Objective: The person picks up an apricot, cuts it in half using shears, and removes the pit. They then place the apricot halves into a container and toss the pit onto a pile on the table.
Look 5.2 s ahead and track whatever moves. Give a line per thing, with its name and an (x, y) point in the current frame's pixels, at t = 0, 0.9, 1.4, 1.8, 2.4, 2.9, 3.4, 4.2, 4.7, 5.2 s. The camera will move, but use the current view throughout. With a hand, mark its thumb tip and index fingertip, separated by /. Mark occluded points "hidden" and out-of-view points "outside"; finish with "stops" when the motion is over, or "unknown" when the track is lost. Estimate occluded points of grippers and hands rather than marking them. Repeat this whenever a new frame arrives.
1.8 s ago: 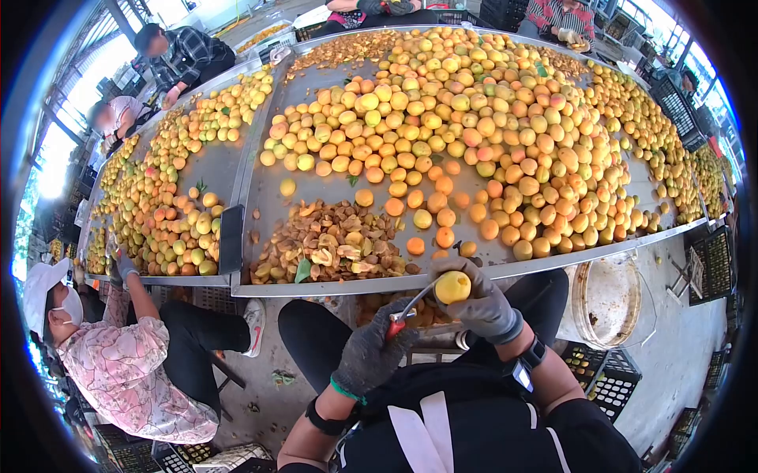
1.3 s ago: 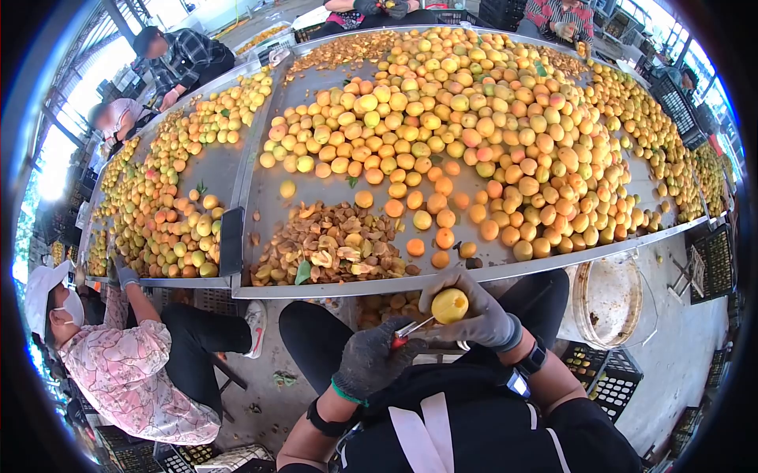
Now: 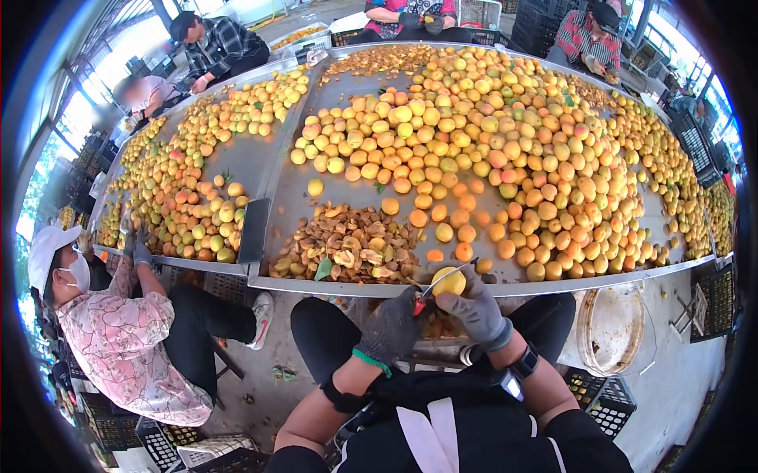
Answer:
yellow apricot: (448, 283) (443, 277) (443, 278) (442, 278) (442, 278) (444, 270) (441, 276) (441, 266) stops
left hand: (431, 311)/(420, 300) (434, 305)/(416, 290) (425, 306)/(416, 283) (416, 299)/(415, 282) (418, 299)/(419, 280) (419, 299)/(419, 282) (415, 296)/(414, 261) (423, 286)/(429, 248) (425, 292)/(435, 253) (438, 286)/(439, 249)
right hand: (447, 292)/(434, 274) (434, 290)/(437, 260) (451, 276)/(427, 272) (448, 276)/(429, 270) (437, 280)/(432, 265) (452, 263)/(433, 257) (448, 269)/(426, 268) (442, 268)/(436, 254) (437, 278)/(434, 263) (436, 282)/(434, 265)

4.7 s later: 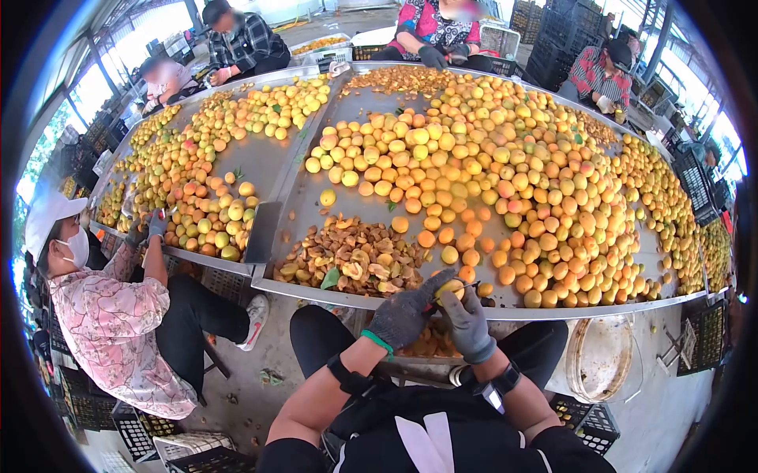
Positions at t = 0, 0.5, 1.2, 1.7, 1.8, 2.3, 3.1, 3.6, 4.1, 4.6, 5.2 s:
curved knife with red handle: (431, 306) (431, 297) (424, 288) (421, 307) (422, 309) (424, 317) (424, 312) (402, 299) (404, 303) (396, 292) (372, 293)
yellow apricot: (450, 292) (448, 287) (440, 288) (451, 287) (449, 288) (451, 300) (444, 307) (462, 310) (462, 347) (439, 340) (436, 333)
left hand: (431, 309)/(444, 273) (443, 304)/(448, 270) (432, 306)/(435, 277) (415, 312)/(419, 288) (409, 314)/(414, 292) (416, 325)/(420, 309) (416, 321)/(417, 306) (415, 310)/(409, 303) (424, 319)/(419, 318) (427, 306)/(425, 302) (387, 275)/(386, 265)
right hand: (445, 296)/(442, 282) (440, 300)/(440, 285) (447, 285)/(433, 278) (467, 274)/(444, 274) (472, 271)/(445, 272) (468, 285)/(448, 284) (451, 307)/(446, 279) (472, 305)/(463, 281) (468, 331)/(449, 322) (441, 329)/(426, 329) (432, 334)/(423, 324)

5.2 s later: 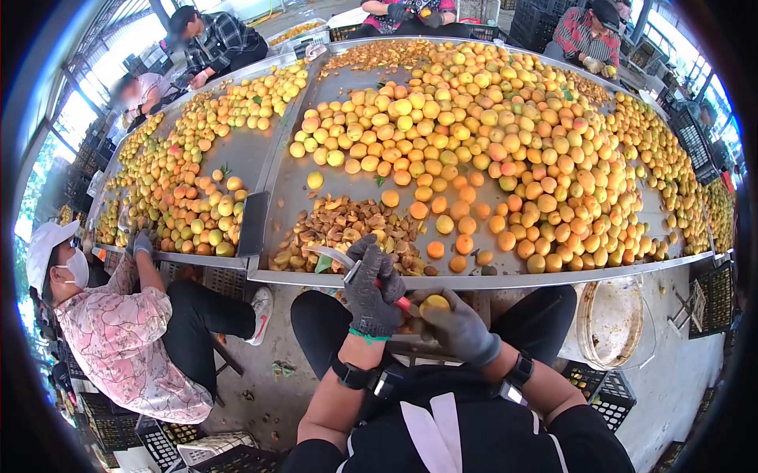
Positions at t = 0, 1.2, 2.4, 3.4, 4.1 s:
curved knife with red handle: (361, 272) (357, 272) (362, 229) (353, 209) (332, 251)
yellow apricot: (434, 307) (421, 321) (409, 290) (401, 263) hidden
left hand: (374, 251)/(373, 241) (378, 258)/(378, 273) (376, 218)/(382, 226) (361, 190)/(369, 202) (332, 228)/(342, 238)
right hand: (429, 309)/(418, 299) (414, 328)/(411, 310) (421, 268)/(401, 302) (399, 251)/(390, 261) (399, 250)/(397, 235)

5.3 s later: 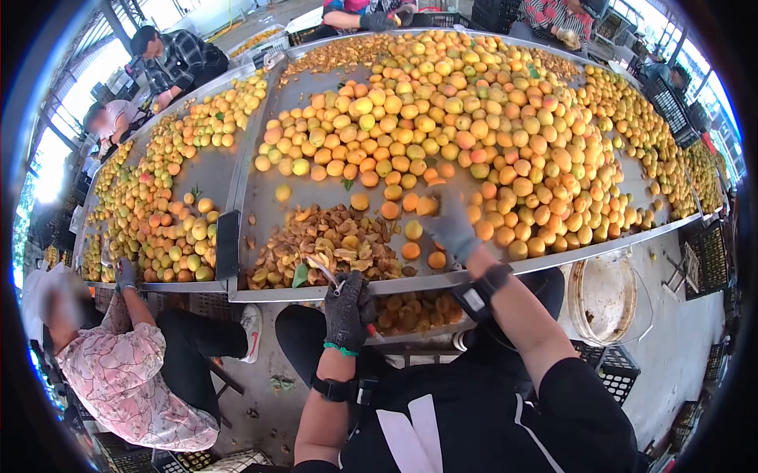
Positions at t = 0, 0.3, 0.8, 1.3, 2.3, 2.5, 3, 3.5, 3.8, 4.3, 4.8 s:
curved knife with red handle: (339, 287) (401, 293) (396, 304) (408, 316) (416, 321) (420, 317) (413, 302) (413, 292) (409, 297) (410, 300) (415, 293)
orange apricot: (428, 206) (421, 288) (446, 296) (442, 304) (439, 309) (444, 297) (433, 294) (433, 280) (424, 288) (423, 284) (428, 283)
left hand: (357, 275)/(356, 284) (405, 298)/(394, 290) (414, 320)/(405, 311) (419, 323)/(405, 312) (415, 329)/(405, 316) (434, 342)/(419, 312) (421, 324)/(408, 297) (421, 311)/(405, 284) (412, 314)/(399, 287) (410, 314)/(397, 286) (408, 307)/(406, 283)
right hand: (419, 226)/(428, 196) (410, 291)/(403, 287) (435, 310)/(428, 285) (434, 323)/(430, 289) (429, 323)/(426, 296) (433, 308)/(431, 282) (430, 303)/(421, 281) (423, 289)/(422, 266) (421, 290)/(411, 280) (429, 278)/(409, 279) (430, 279)/(416, 275)

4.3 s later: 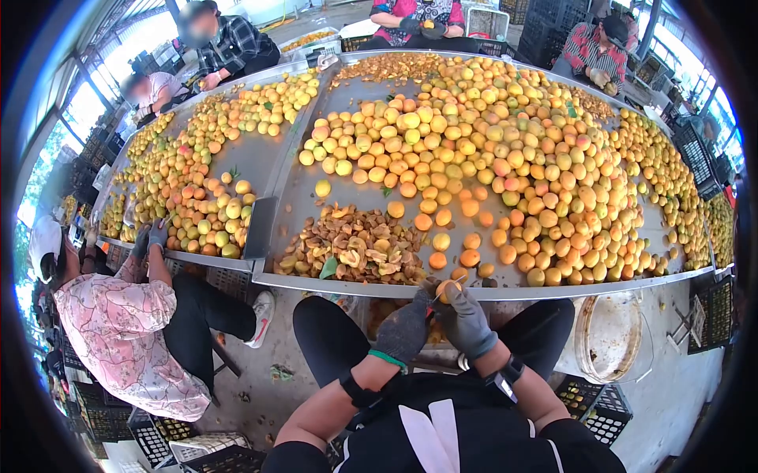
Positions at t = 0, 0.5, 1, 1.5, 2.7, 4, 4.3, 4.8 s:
curved knife with red handle: (431, 306) (438, 299) (434, 299) (428, 300) (430, 285) stops
orange apricot: (448, 291) (453, 291) (456, 283) (445, 288) (446, 277) (444, 268) (442, 270) (447, 273)
left hand: (429, 319)/(421, 292) (429, 312)/(431, 289) (429, 309)/(430, 283) (422, 305)/(424, 281) (421, 302)/(419, 259) (439, 291)/(443, 264) (436, 299)/(436, 278) (428, 296)/(441, 254)
right hand: (454, 286)/(434, 285) (455, 287)/(442, 282) (467, 277)/(446, 275) (453, 281)/(435, 283) (449, 270)/(440, 268) (437, 273)/(440, 258) (443, 268)/(432, 263) (445, 275)/(442, 270)

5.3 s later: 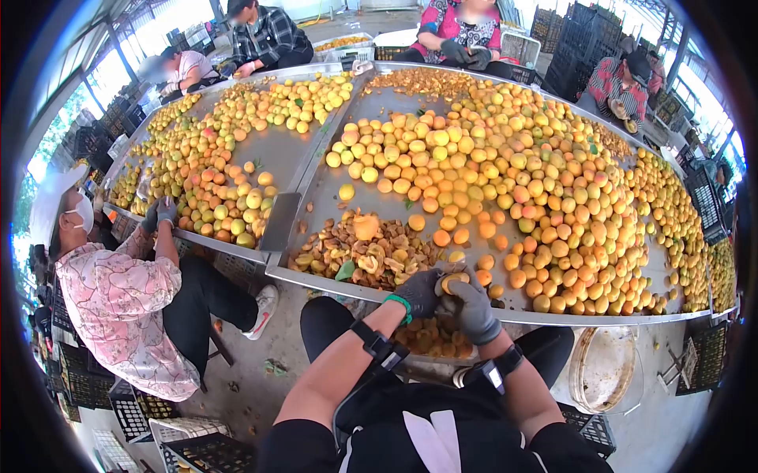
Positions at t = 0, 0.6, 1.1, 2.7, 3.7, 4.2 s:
curved knife with red handle: (379, 282) (293, 253) (311, 299) (446, 303) (380, 265) (406, 277)
orange apricot: (454, 284) (426, 254) hidden hidden (446, 324) (444, 338)
left hand: (437, 305)/(442, 286) (309, 256)/(316, 237) (325, 306)/(332, 302) (457, 319)/(470, 300) (393, 252)/(399, 239) (415, 267)/(425, 260)
right hand: (451, 283)/(448, 269) (419, 241)/(411, 241) (313, 217)/(322, 200) (449, 376)/(443, 368) (456, 323)/(443, 305) (444, 339)/(436, 321)

